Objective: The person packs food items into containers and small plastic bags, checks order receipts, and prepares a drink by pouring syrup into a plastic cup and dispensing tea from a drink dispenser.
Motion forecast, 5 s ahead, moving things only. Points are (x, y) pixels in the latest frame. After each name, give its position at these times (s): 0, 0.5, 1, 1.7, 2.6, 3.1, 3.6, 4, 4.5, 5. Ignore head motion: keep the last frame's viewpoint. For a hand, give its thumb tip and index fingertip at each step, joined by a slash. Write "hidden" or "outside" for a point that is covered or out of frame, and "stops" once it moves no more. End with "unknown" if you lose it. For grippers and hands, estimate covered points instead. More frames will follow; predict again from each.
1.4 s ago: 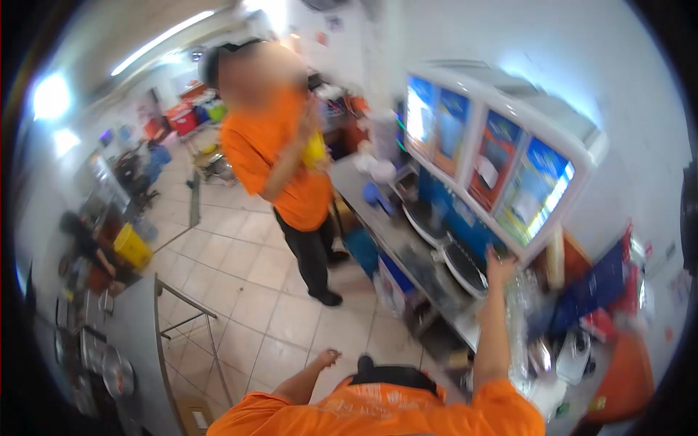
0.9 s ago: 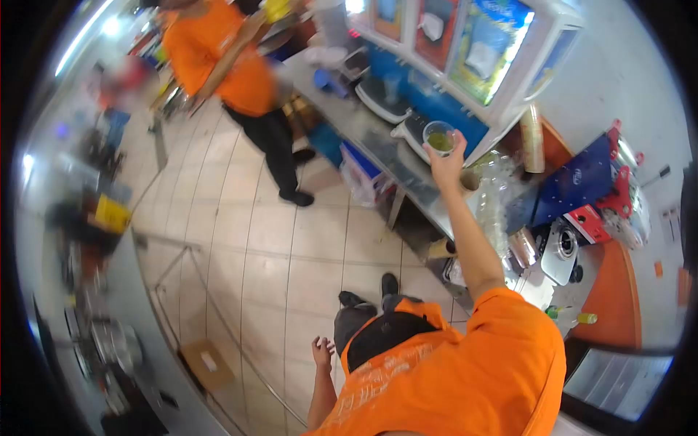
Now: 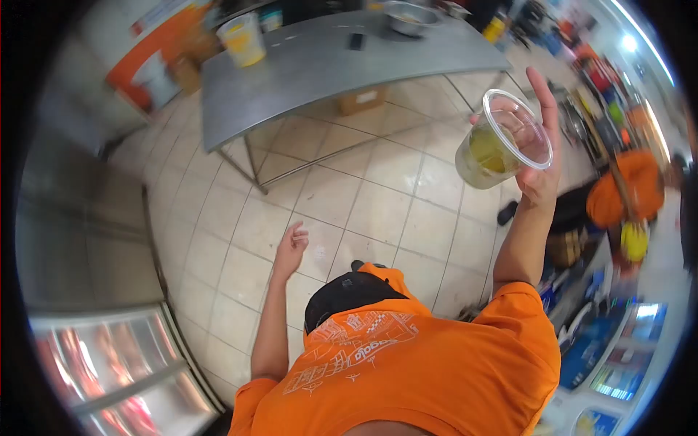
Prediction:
clear plastic cup with green syrup: (502, 142) (135, 209) (96, 263) (140, 361) (425, 414) (462, 427) (507, 390) (555, 313) (564, 257) (580, 231)
left hand: (310, 238)/(304, 221) (168, 222)/(123, 198) (117, 255)/(93, 259) (146, 338)/(147, 382) (413, 404)/(431, 418) (451, 421)/(467, 427) (498, 387)/(512, 390) (551, 312)/(554, 315) (566, 247)/(560, 259) (580, 229)/(578, 233)
right hand: (536, 175)/(529, 73) (143, 228)/(116, 173) (95, 254)/(76, 272) (123, 362)/(131, 383) (434, 422)/(434, 431) (473, 428)/(473, 434) (516, 389)/(518, 396) (560, 313)/(562, 321) (574, 255)/(577, 261) (587, 231)/(590, 235)

